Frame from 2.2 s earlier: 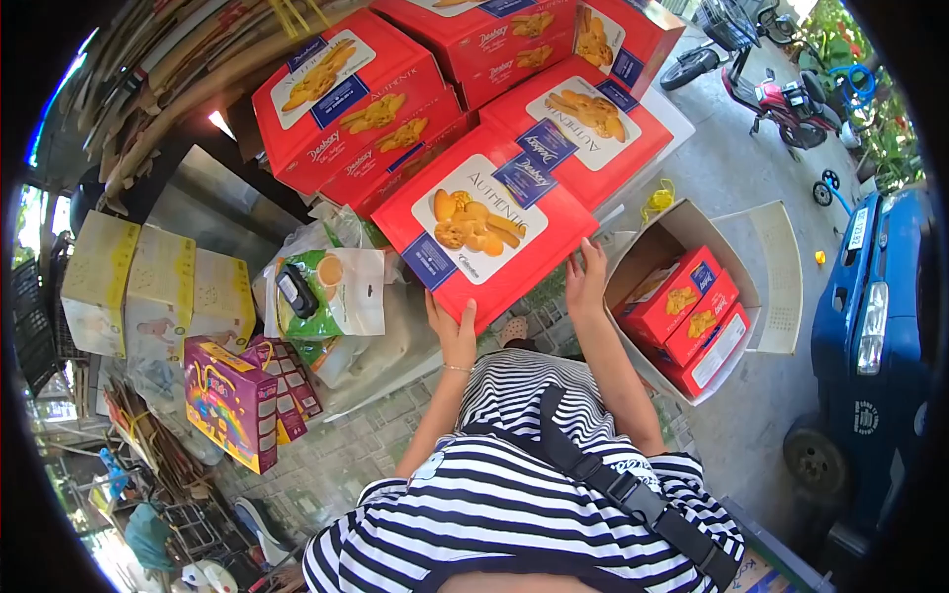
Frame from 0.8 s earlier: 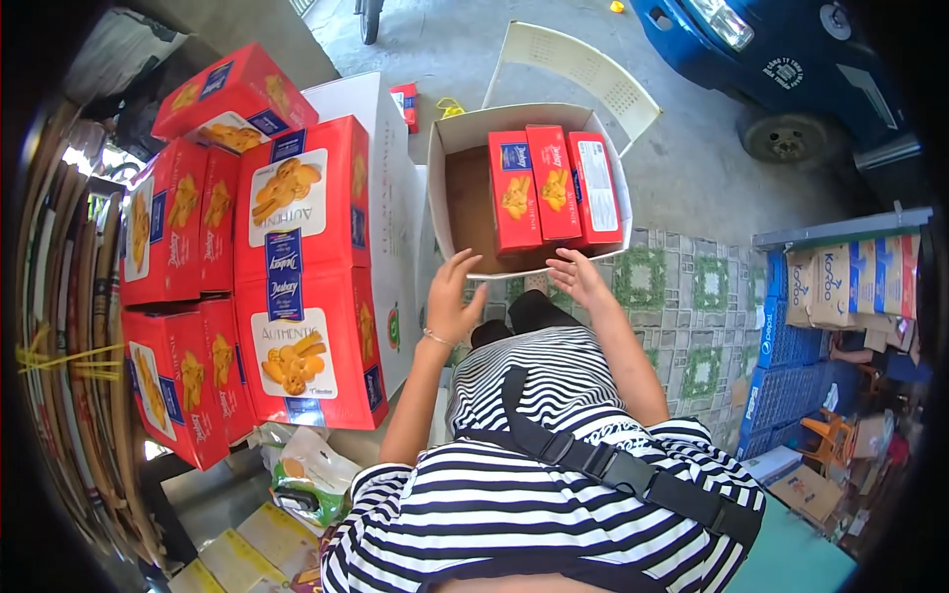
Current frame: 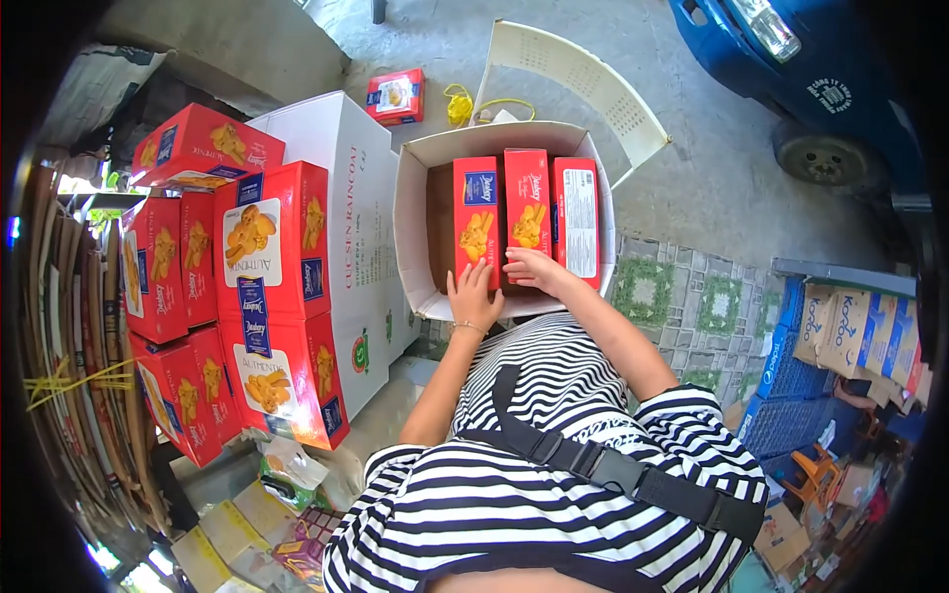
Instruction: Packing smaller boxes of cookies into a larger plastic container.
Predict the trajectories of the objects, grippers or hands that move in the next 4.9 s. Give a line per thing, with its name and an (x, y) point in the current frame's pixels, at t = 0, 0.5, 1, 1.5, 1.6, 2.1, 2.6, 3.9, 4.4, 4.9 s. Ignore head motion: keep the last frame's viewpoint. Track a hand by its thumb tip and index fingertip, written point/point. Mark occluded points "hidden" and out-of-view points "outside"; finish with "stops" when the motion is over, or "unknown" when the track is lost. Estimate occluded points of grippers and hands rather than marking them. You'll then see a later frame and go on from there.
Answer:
red Desbery cookie box: (476, 219) (452, 220) (441, 222) (396, 268) (391, 288) (379, 263) (248, 283) (253, 243) (251, 236) (234, 248)
left hand: (497, 293)/(489, 265) (461, 273)/(414, 258) (434, 280)/(389, 263) (407, 358)/(345, 338) (412, 373)/(349, 352) (374, 396)/(297, 376) (330, 355)/(280, 356) (336, 313)/(288, 313) (334, 308)/(281, 308) (324, 314)/(281, 309)
right hand: (507, 251)/(507, 250) (520, 258)/(518, 251) (514, 265)/(508, 266) (471, 262)/(473, 261) (463, 268)/(464, 257) (428, 232)/(419, 204) (285, 255)/(255, 207) (283, 210)/(248, 177) (270, 204)/(245, 173) (284, 309)/(240, 283)

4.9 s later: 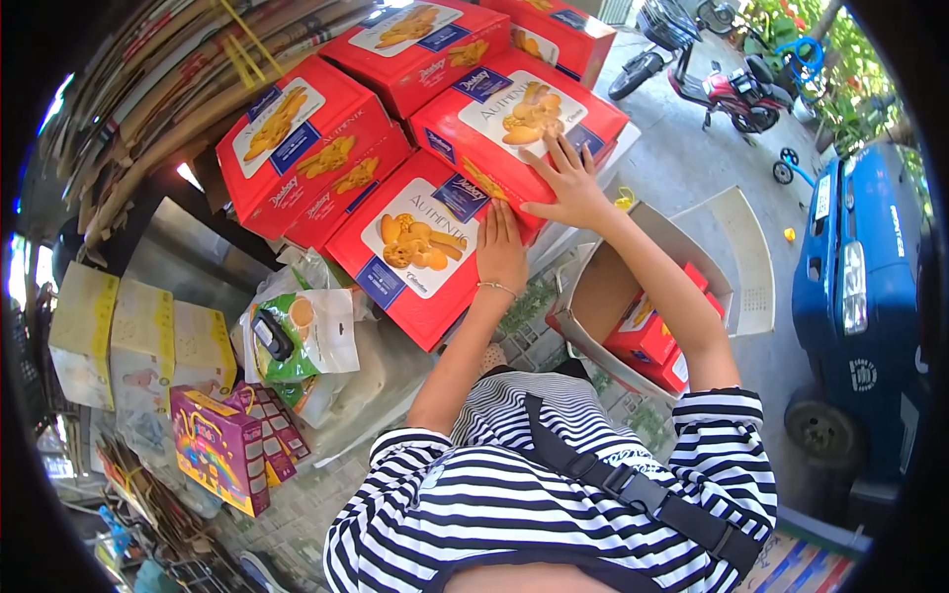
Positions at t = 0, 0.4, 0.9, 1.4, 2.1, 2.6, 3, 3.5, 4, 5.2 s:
red Desbery cookie box: (655, 319) (655, 319) (655, 319) (663, 315) (644, 306) (640, 305) (638, 298) (627, 299) (637, 289) (416, 237)
left hand: (521, 244)/(502, 204) (518, 245)/(505, 205) (514, 238)/(496, 216) (655, 386)/(667, 359) (645, 372)/(654, 319) (635, 366)/(648, 319) (639, 355)/(644, 313) (621, 323)/(601, 295) (625, 332)/(607, 280) (431, 338)/(415, 324)
right hand: (528, 207)/(526, 152) (531, 209)/(528, 157) (605, 263)/(606, 245) (638, 368)/(653, 372) (659, 370)/(653, 371) (653, 365)/(652, 371) (654, 366)/(653, 370) (651, 366)/(653, 370) (658, 352)/(645, 347) (457, 307)/(453, 256)

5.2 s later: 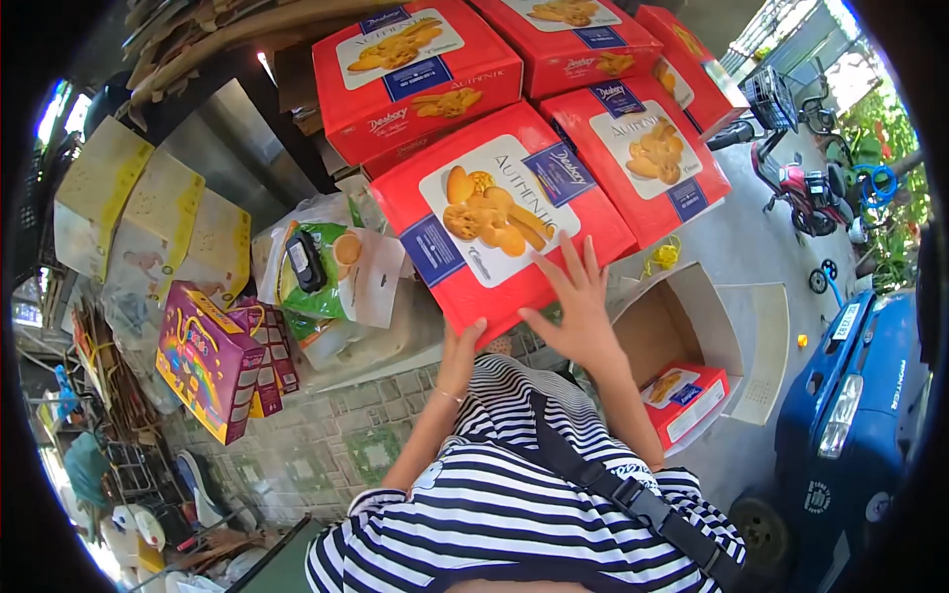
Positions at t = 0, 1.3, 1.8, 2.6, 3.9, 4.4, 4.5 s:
red Desbery cookie box: (498, 216) (487, 204) (471, 206) (422, 184) stops
red Desbery cookie box: (685, 403) (685, 403) (685, 403) (685, 403) (685, 398) (702, 361) (705, 361)
left hand: (480, 322)/(463, 301) (450, 310)/(443, 282) (442, 306)/(422, 269) (663, 402)/(695, 353) (620, 415)/(622, 394) (634, 367)/(617, 328) (633, 351)/(619, 320)
right hand: (529, 307)/(543, 256) (580, 252)/(639, 228) (574, 257)/(621, 229) (644, 425)/(668, 443) (660, 405)/(695, 404) (707, 408)/(723, 398) (716, 412)/(731, 400)

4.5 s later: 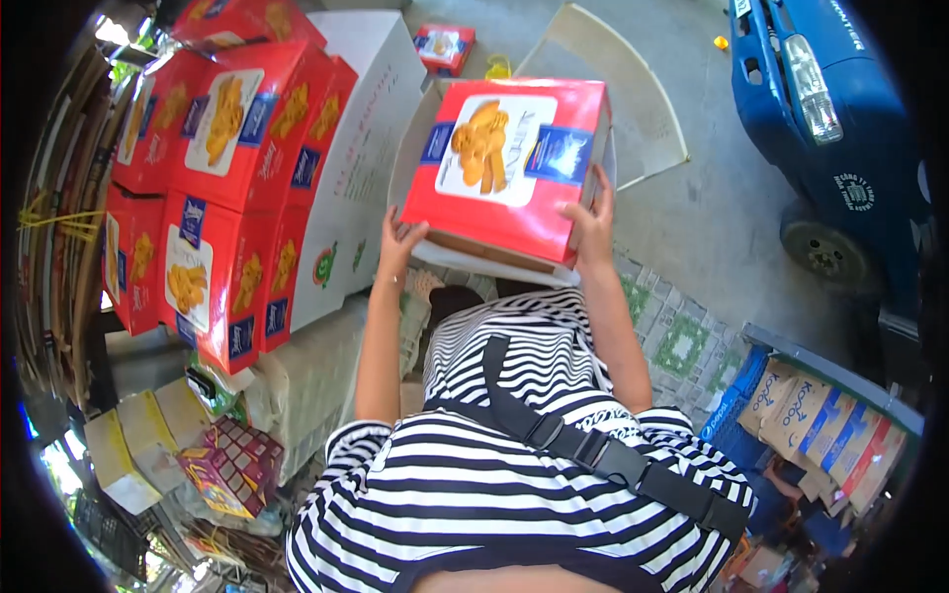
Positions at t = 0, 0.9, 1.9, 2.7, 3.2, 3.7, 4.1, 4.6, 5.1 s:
red Desbery cookie box: (504, 163) (443, 156) (187, 260) (202, 203) (162, 242) (147, 281) stops
left hand: (422, 225)/(401, 207) (302, 275)/(304, 198) (226, 339)/(185, 354) (146, 269)/(158, 275) (131, 289)/(123, 288) (117, 419)/(107, 403) (131, 455)/(86, 428) (119, 440)/(81, 377) (132, 386)/(113, 334)
right hand: (560, 207)/(590, 171) (595, 195)/(572, 160) (240, 216)/(243, 163) (233, 288)/(220, 265) (222, 210)/(204, 170) (234, 203)/(205, 171) unknown

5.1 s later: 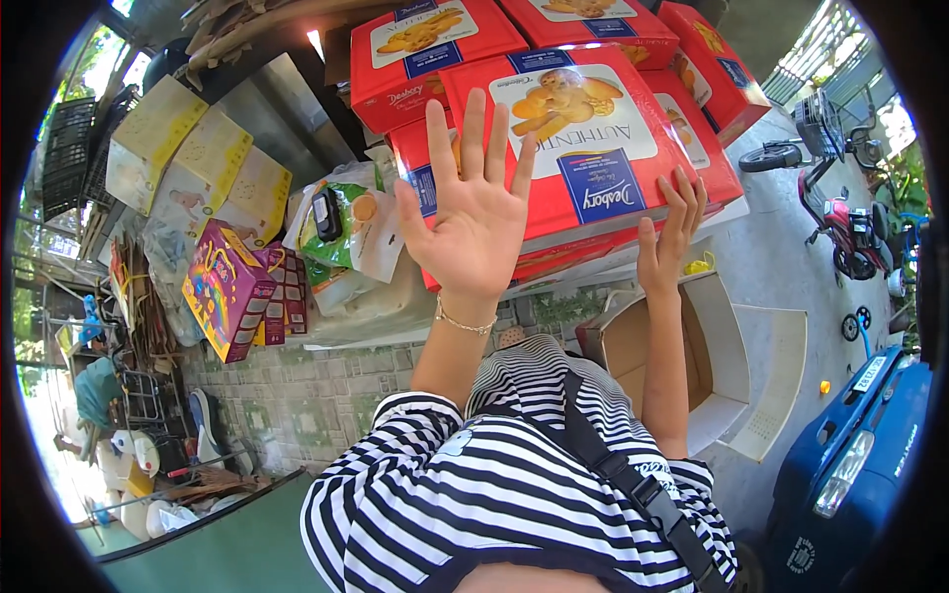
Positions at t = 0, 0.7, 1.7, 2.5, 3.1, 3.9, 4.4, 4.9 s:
red Desbery cookie box: (690, 141) (690, 141) (690, 141) (661, 144) (661, 147) (670, 170) (678, 189) (692, 251)
red Desbery cookie box: (571, 141) (571, 141) (571, 141) (571, 141) (571, 141) (519, 157) (511, 160) (508, 165)
left hand: (387, 179)/(433, 103) (377, 220)/(418, 155) (426, 278)/(467, 193) (556, 307)/(581, 287) (421, 234)/(509, 250) (406, 254)/(487, 263) (408, 263)/(494, 279) (457, 270)/(474, 258)
right hand: (642, 215)/(668, 180) (584, 242)/(621, 194) (733, 276)/(708, 219) (689, 178)/(708, 189) (692, 193)/(708, 195) (699, 222)/(719, 222) (708, 244)/(719, 241) (713, 316)/(709, 303)

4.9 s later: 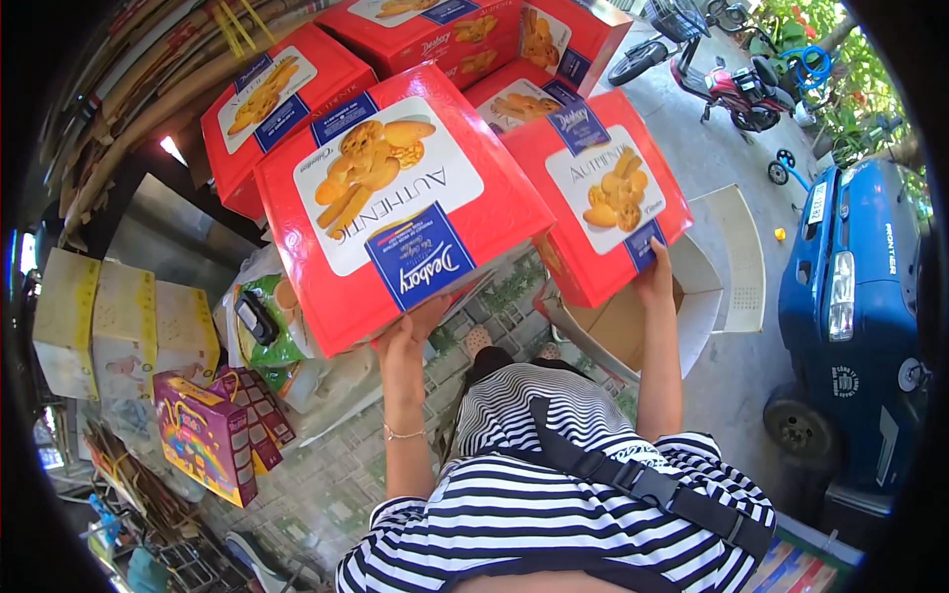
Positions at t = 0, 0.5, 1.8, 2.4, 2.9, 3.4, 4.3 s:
red Desbery cookie box: (605, 193) (624, 303) (668, 336) (673, 340) (672, 337) (676, 334) (688, 332)
left hand: (397, 321)/(406, 300) (575, 336)/(557, 319) (574, 323)/(562, 315) (575, 328)/(567, 319) (576, 333)/(568, 321) (577, 344)/(570, 334) (410, 298)/(364, 235)
right hand: (651, 240)/(641, 228) (656, 333)/(663, 307) (647, 332)/(686, 326) (659, 328)/(692, 331) (642, 350)/(683, 331) (643, 349)/(682, 330) (590, 220)/(595, 190)

